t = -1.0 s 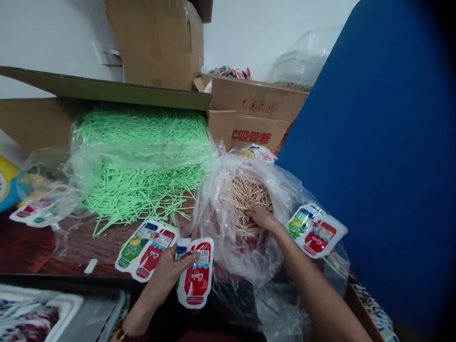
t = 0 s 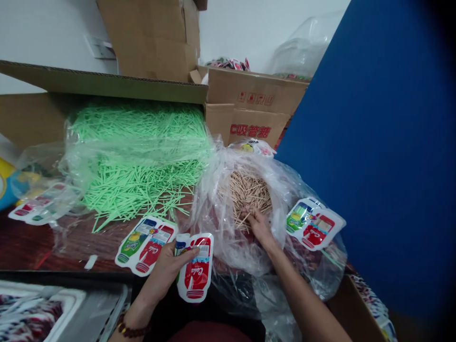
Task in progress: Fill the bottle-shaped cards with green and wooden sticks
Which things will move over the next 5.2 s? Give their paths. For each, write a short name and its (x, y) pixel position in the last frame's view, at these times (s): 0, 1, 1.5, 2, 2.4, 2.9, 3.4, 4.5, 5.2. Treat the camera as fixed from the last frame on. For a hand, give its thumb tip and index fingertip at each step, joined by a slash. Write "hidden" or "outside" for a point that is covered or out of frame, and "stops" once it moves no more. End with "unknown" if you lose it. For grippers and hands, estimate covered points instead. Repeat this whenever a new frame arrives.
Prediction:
bottle-shaped cola and lime card pouch: (193, 266) (191, 267) (210, 266) (213, 271) (214, 274) (212, 271) (210, 259) (209, 246) (209, 232)
bunch of wooden sticks: (252, 215) (251, 208) (253, 212) (226, 221) (225, 221) (227, 225) (211, 247) (206, 241) (212, 226)
left hand: (199, 248)/(198, 248) (199, 249)/(198, 250) (213, 249)/(213, 248) (212, 255)/(212, 250) (211, 258)/(214, 238) (211, 254)/(213, 230) (211, 245)/(211, 236) (205, 234)/(204, 234) (204, 231)/(201, 225)
right hand: (246, 211)/(245, 211) (249, 209)/(248, 208) (255, 205)/(254, 203) (226, 216)/(224, 213) (225, 215)/(222, 213) (223, 221)/(221, 219) (217, 224)/(209, 225) (217, 235)/(205, 221) (211, 230)/(211, 222)

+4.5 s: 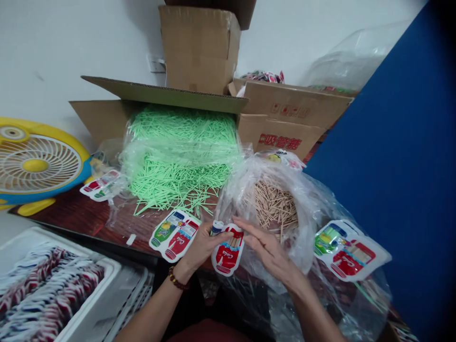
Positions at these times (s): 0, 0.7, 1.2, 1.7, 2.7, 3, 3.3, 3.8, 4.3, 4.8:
bottle-shaped cola and lime card pouch: (227, 248) (229, 234) (227, 236) (238, 232) (338, 248) stops
bunch of wooden sticks: (234, 240) (240, 227) (239, 230) (252, 228) hidden hidden hidden hidden hidden hidden
left hand: (233, 233)/(231, 233) (234, 230)/(229, 225) (238, 232)/(237, 226) (243, 231)/(239, 228) (204, 226)/(206, 227) (169, 224)/(166, 218) stops
right hand: (247, 236)/(237, 221) (240, 231)/(239, 223) (242, 234)/(241, 231) (251, 232)/(248, 223) unknown

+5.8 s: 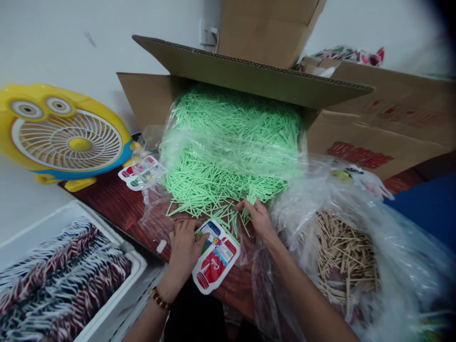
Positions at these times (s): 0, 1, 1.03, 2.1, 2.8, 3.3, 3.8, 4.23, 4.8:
bottle-shaped cola and lime card pouch: (212, 255) (199, 246) (199, 246) (216, 279) (239, 318) (264, 336) (264, 315) (266, 298) (281, 292)
bunch of green sticks: (250, 200) (256, 204) (253, 206) (259, 217) (246, 256) (289, 267) (267, 280) (253, 280) (261, 271)
left hand: (205, 232)/(203, 228) (194, 225)/(195, 228) (194, 225)/(195, 227) (210, 251)/(210, 250) (239, 271)/(229, 281) (250, 284)/(236, 303) (254, 275)/(253, 271) (253, 263)/(256, 266) (267, 283)/(267, 264)
right hand: (247, 202)/(241, 206) (249, 205)/(245, 204) (247, 207)/(244, 207) (256, 217)/(251, 220) (244, 266)/(248, 272) (294, 257)/(287, 254) (285, 278)/(264, 243) (278, 278)/(270, 271) (290, 266)/(288, 272)

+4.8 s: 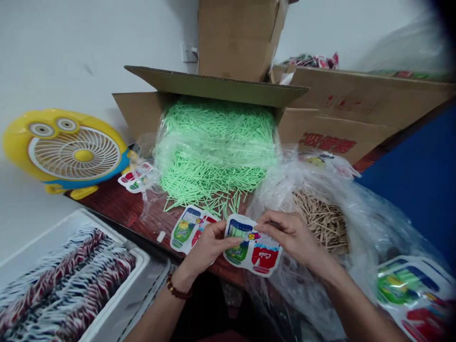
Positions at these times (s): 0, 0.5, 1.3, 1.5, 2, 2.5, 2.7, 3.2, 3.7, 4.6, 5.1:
bottle-shaped cola and lime card pouch: (253, 245) (255, 244) (267, 268) (281, 279) (280, 274) (278, 269) (274, 267) (273, 267) (273, 268) (286, 280) (295, 292)
bunch of wooden sticks: hidden hidden hidden hidden hidden hidden hidden (323, 224) (330, 227) (333, 235) (338, 237)
left hand: (243, 241)/(244, 230) (245, 238)/(247, 237) (276, 255)/(270, 254) (286, 265)/(283, 268) (285, 262)/(279, 267) (285, 261)/(277, 264) (282, 257)/(274, 258) (281, 258)/(272, 256) (281, 259)/(274, 257) (292, 264)/(284, 264) (301, 274)/(294, 278)
right hand: (259, 226)/(260, 233) (261, 227)/(262, 232) (278, 245)/(281, 253) (288, 254)/(291, 265) (330, 224)/(323, 221) (322, 220)/(316, 217) (324, 219)/(317, 217) (318, 223)/(318, 228) (326, 227)/(321, 227) (336, 229)/(328, 227) (339, 226)/(334, 225)

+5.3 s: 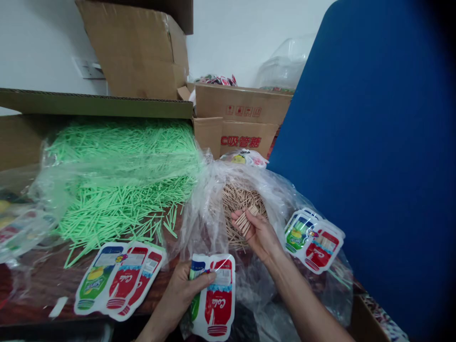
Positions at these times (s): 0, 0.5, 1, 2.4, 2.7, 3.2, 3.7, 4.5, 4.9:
bottle-shaped cola and lime card pouch: (212, 295) (226, 300) (220, 307) (213, 313) (198, 311) (194, 309) (191, 312) (193, 310) (195, 311)
bunch of wooden sticks: (246, 219) (235, 231) (230, 237) (228, 240) (259, 210) (259, 222) (253, 223) (253, 236) (246, 252)
left hand: (219, 274)/(219, 278) (228, 290)/(221, 307) (220, 296)/(213, 314) (215, 300)/(208, 316) (201, 296)/(203, 271) (194, 294)/(194, 282) (193, 296)/(193, 289) (195, 295)/(196, 294) (198, 297)/(197, 299)
right hand: (245, 211)/(245, 211) (236, 219)/(236, 217) (232, 225)/(232, 221) (229, 228)/(229, 223) (253, 211)/(250, 215) (256, 226)/(256, 230) (252, 229)/(253, 231) (251, 236)/(249, 230) (245, 257)/(244, 254)

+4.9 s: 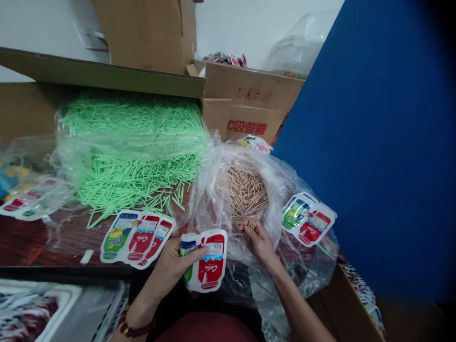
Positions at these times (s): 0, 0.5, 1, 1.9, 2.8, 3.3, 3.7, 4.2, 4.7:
bottle-shaped cola and lime card pouch: (204, 259) (212, 267) (213, 273) (211, 269) (210, 269) (209, 254) (205, 247) (205, 235) (205, 235)
bunch of wooden sticks: (247, 222) (261, 222) (233, 225) (236, 226) (235, 230) (218, 241) (216, 240) (216, 229) (215, 226)
left hand: (207, 250)/(206, 252) (215, 255)/(215, 259) (216, 261)/(218, 254) (215, 258)/(217, 257) (213, 257)/(215, 253) (211, 244)/(211, 240) (209, 237)/(205, 237) (205, 231)/(200, 222) (209, 232)/(204, 224)
right hand: (246, 226)/(245, 224) (261, 217)/(259, 215) (233, 219)/(231, 216) (235, 219)/(234, 218) (234, 224)/(232, 224) (225, 228)/(217, 217) (224, 236)/(219, 218) (213, 234)/(211, 220) (209, 235)/(208, 225)

